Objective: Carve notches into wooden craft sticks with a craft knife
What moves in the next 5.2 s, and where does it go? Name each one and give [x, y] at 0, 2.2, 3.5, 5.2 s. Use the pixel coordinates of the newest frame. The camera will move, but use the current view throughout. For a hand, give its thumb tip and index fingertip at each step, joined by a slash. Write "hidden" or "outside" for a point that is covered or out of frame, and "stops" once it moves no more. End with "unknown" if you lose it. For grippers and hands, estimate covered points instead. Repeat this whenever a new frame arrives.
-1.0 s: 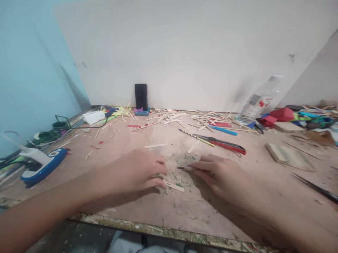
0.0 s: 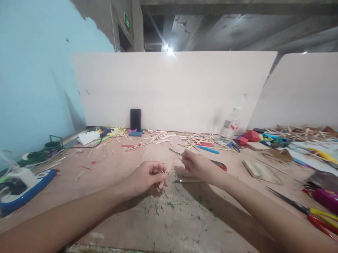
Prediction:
craft knife: [190, 181] hidden hidden [181, 190]
wooden craft stick: [164, 179] [168, 170] [164, 193] [164, 194]
wooden craft stick: hidden [170, 171] [166, 195] hidden
left hand: [170, 176]/[170, 177] [163, 171]/[165, 173] [162, 188]/[153, 194] [158, 192]/[155, 195]
right hand: [179, 167]/[179, 161] [167, 172]/[174, 188] [172, 178]/[173, 180] [172, 193]/[168, 195]

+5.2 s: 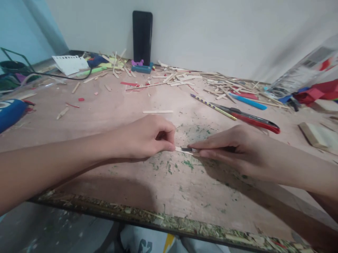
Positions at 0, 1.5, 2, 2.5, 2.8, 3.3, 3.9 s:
craft knife: [211, 150] [211, 151] [210, 159] [212, 159] [214, 159] [218, 161] [212, 156]
left hand: [173, 147]/[169, 151] [171, 148]/[167, 151] [172, 147]/[167, 151] [166, 168]/[172, 171] [165, 171]/[175, 173] [155, 171]/[181, 172] [175, 179]/[178, 177]
right hand: [198, 154]/[187, 151] [197, 157]/[188, 155] [196, 158]/[215, 179] [199, 159]/[193, 168] [200, 159]/[195, 170] [210, 153]/[216, 178] [196, 153]/[199, 169]

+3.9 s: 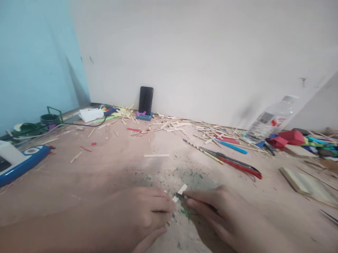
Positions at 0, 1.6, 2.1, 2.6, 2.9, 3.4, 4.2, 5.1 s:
craft knife: [202, 204] hidden hidden hidden [199, 195] [194, 202] stops
wooden craft stick: [177, 197] hidden hidden [159, 194] [165, 198] stops

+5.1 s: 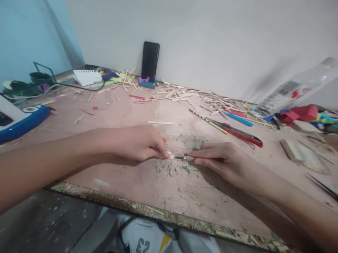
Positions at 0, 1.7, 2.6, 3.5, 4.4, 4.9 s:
craft knife: [200, 159] [215, 134] [229, 137] [207, 185] [226, 120] [215, 125]
wooden craft stick: [171, 156] [155, 148] [155, 148] [155, 148] [177, 147] [179, 153]
wooden craft stick: [176, 158] [176, 158] [176, 158] [167, 155] [182, 115] [182, 115]
short wooden craft stick: [161, 122] [164, 125] [161, 121] [151, 109] [173, 109] [173, 109]
left hand: [165, 156]/[163, 167] [155, 132]/[156, 124] [155, 131]/[156, 122] [155, 126]/[155, 117] [165, 149]/[163, 151] [172, 150]/[171, 156]
right hand: [193, 160]/[181, 156] [215, 135]/[206, 132] [210, 135]/[208, 143] [184, 187]/[166, 169] [202, 118]/[197, 113] [190, 123]/[187, 124]

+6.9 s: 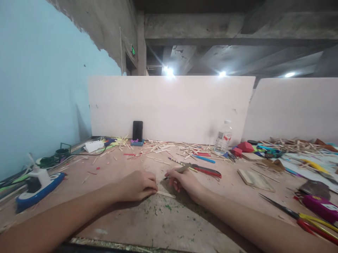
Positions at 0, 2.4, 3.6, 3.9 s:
left hand: [157, 200]/[160, 191] [155, 180]/[155, 170] [155, 188]/[156, 192] [154, 188]/[153, 192]

